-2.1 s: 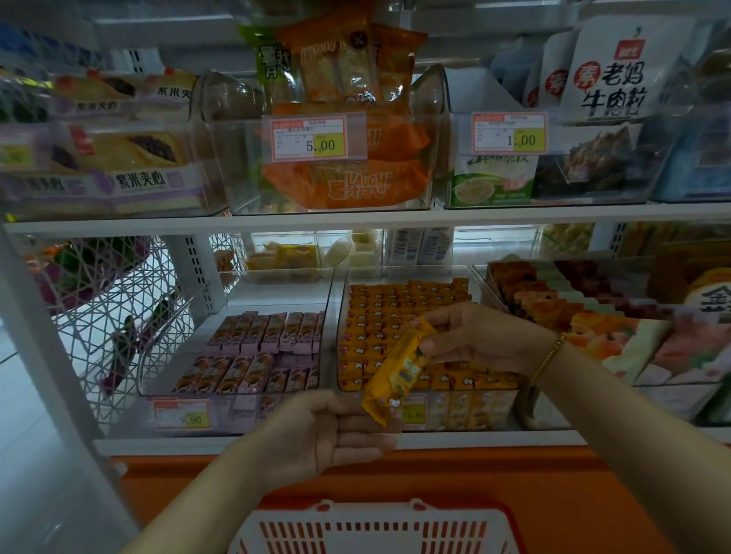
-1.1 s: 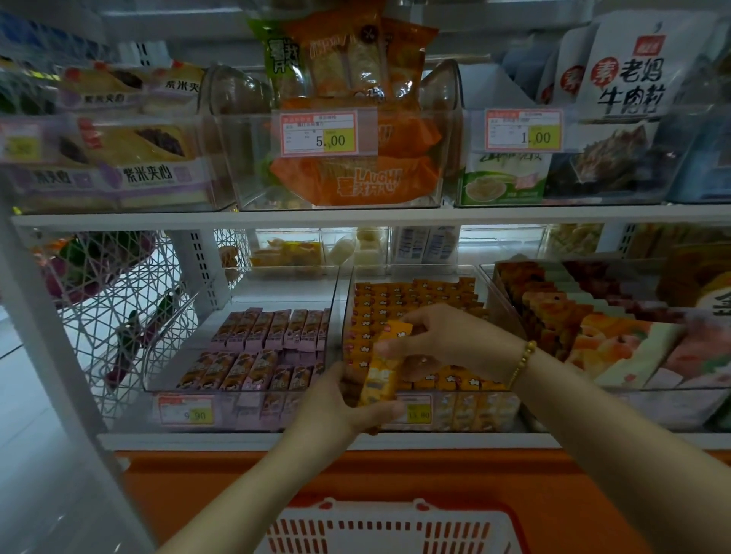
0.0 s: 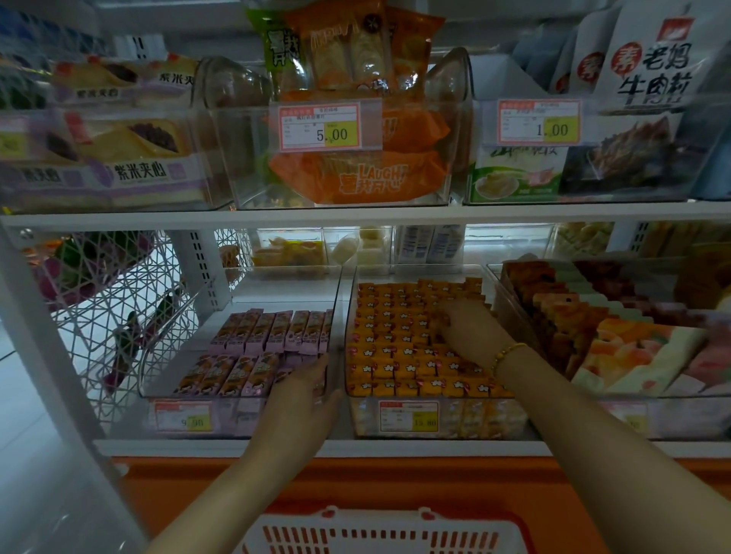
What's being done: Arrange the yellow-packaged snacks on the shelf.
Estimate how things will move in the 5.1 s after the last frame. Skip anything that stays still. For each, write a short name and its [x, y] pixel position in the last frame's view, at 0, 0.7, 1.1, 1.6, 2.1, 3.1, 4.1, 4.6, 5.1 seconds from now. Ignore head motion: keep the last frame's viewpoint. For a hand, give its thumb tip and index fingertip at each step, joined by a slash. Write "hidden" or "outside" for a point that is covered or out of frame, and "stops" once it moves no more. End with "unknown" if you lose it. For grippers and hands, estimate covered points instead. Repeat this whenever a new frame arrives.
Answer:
yellow snack bar packet: hidden hidden hidden hidden [424, 315] [400, 375] [399, 365] [395, 380] [386, 372]
left hand: [340, 382]/[334, 340] [341, 384]/[344, 336] [340, 385]/[343, 342] [340, 387]/[345, 346] [341, 387]/[352, 350] [383, 421]/[388, 421] [363, 403]/[379, 410] [364, 385]/[416, 416] [389, 392]/[394, 396]
right hand: [438, 320]/[435, 320] [426, 332]/[412, 322] [429, 334]/[412, 320] [435, 335]/[408, 316] [418, 295]/[410, 292] [415, 320]/[407, 324] [413, 305]/[408, 335] [429, 369]/[409, 344] [399, 318]/[385, 329]

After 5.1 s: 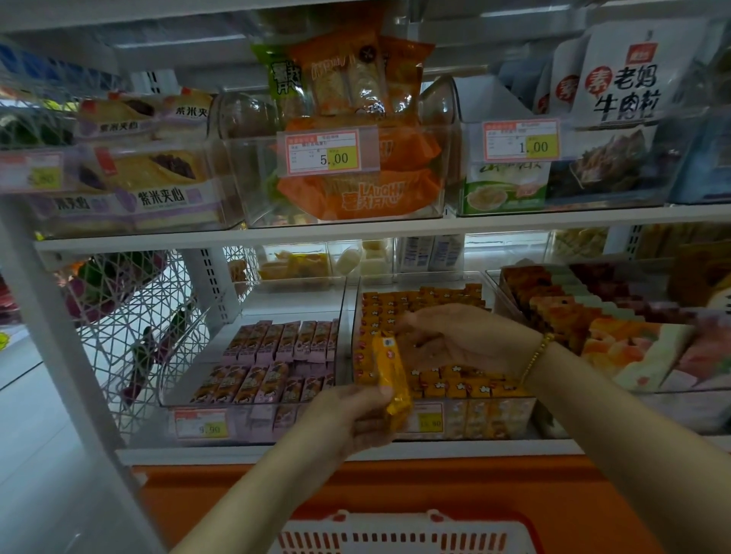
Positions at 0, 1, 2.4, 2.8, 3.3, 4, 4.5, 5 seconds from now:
yellow snack bar packet: [391, 375] [432, 314] [456, 295] [451, 310] [447, 307] [438, 312] [454, 293] [446, 313]
left hand: [394, 392]/[399, 397] [352, 381]/[353, 348] [350, 392]/[342, 361] [353, 393]/[341, 365] [355, 392]/[348, 367] [362, 392]/[351, 365] [409, 322]/[411, 317] [420, 330]/[413, 330]
right hand: [401, 324]/[389, 334] [430, 307]/[423, 279] [447, 286]/[442, 271] [455, 312]/[457, 283] [442, 307]/[436, 279] [439, 301]/[446, 311] [450, 292]/[454, 270] [443, 303]/[436, 281]

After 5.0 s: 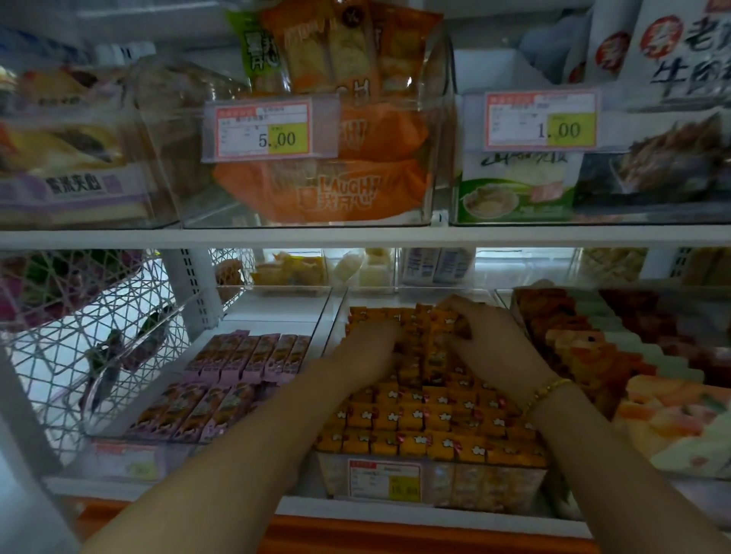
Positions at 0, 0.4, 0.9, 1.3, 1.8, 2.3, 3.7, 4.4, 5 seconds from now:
yellow snack bar packet: [437, 343] [430, 362] hidden hidden hidden hidden hidden hidden hidden
yellow snack bar packet: hidden hidden hidden [392, 351] [384, 358] [324, 442] [276, 453] [334, 401] [393, 336]
left hand: [407, 359]/[400, 357] [404, 367]/[401, 365] [365, 400]/[368, 381] [359, 406]/[364, 388] [371, 413]/[368, 398] [294, 518]/[291, 535] [274, 475]/[300, 480] [320, 454]/[309, 405] [301, 438]/[293, 380]
right hand: [435, 330]/[428, 301] [433, 367]/[440, 380] [379, 359]/[384, 364] [402, 351]/[392, 332] [414, 298]/[412, 317] [353, 353]/[340, 385] [302, 378]/[303, 396] [330, 400]/[347, 358] [391, 327]/[390, 298]

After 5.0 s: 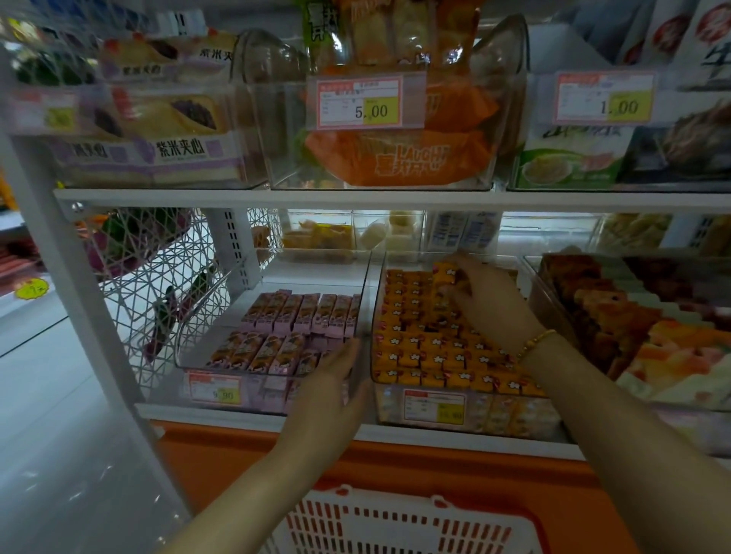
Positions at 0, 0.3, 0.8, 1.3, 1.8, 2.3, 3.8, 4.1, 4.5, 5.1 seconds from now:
yellow snack bar packet: [441, 291] [426, 300] [430, 320] hidden hidden hidden hidden hidden hidden hidden
yellow snack bar packet: hidden hidden hidden hidden hidden [412, 323] [431, 371] [422, 368] [408, 391] [384, 368]
left hand: [370, 370]/[359, 324] [362, 371]/[361, 326] [355, 371]/[372, 333] [360, 377]/[363, 335] [355, 376]/[378, 352] [355, 378]/[367, 343] [382, 398]/[400, 403] [364, 379]/[417, 405] [395, 401]/[436, 401] [393, 392]/[373, 358]
right hand: [440, 284]/[438, 259] [423, 291]/[419, 268] [431, 318]/[421, 308] [422, 326]/[398, 314] [429, 325]/[398, 303] [428, 320]/[388, 302] [444, 324]/[438, 331] [446, 350]/[435, 335] [441, 378]/[422, 346] [386, 329]/[388, 323]

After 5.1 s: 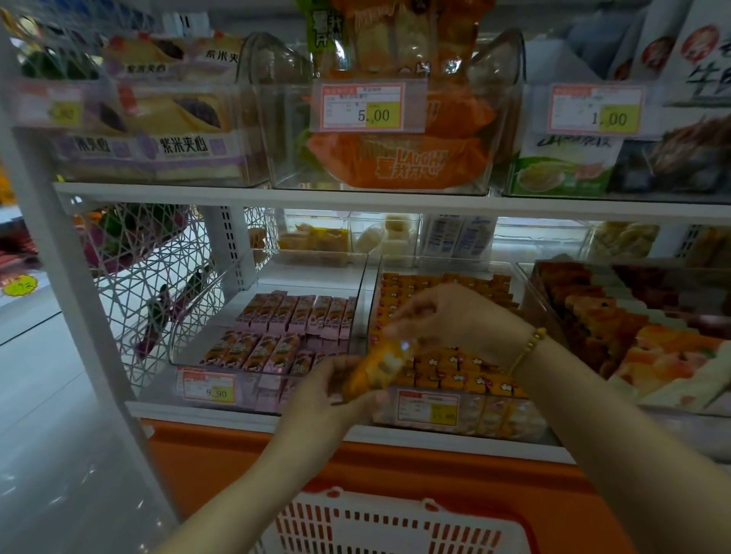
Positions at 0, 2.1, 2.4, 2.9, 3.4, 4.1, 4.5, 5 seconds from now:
yellow snack bar packet: hidden [396, 306] [384, 302] [394, 365] [397, 361] [405, 354] [378, 360] [410, 287]
left hand: [388, 390]/[369, 358] [349, 377]/[357, 343] [369, 369]/[368, 349] [381, 417]/[376, 430] [365, 400]/[388, 417] unknown
right hand: [382, 328]/[384, 323] [414, 283]/[411, 283] [419, 267]/[416, 276] [415, 314]/[415, 325] [415, 309]/[407, 328] [426, 350]/[410, 319] [410, 312]/[392, 316] [416, 283]/[417, 259]

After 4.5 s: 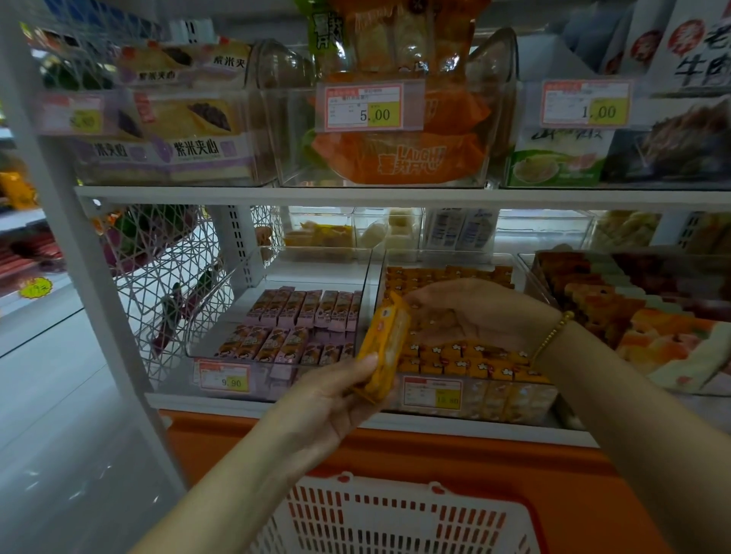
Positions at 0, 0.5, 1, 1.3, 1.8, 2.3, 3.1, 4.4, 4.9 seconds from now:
yellow snack bar packet: [384, 346] [413, 279] [400, 295] [392, 315] hidden hidden hidden hidden hidden
yellow snack bar packet: hidden hidden hidden hidden hidden [398, 288] [404, 334] [383, 348] [418, 283]
left hand: [376, 361]/[390, 361] [363, 361]/[361, 327] [351, 367]/[354, 335] [355, 368]/[353, 336] [359, 370]/[354, 335] [358, 375]/[351, 338] [369, 377]/[379, 386] [374, 369]/[391, 373] [375, 360]/[368, 327]
right hand: [413, 301]/[396, 306] [419, 274]/[419, 251] [401, 295]/[407, 274] [390, 309]/[388, 315] [403, 301]/[400, 301] [416, 272]/[414, 268] [440, 284]/[424, 295] [414, 317]/[394, 301] [421, 276]/[417, 260]

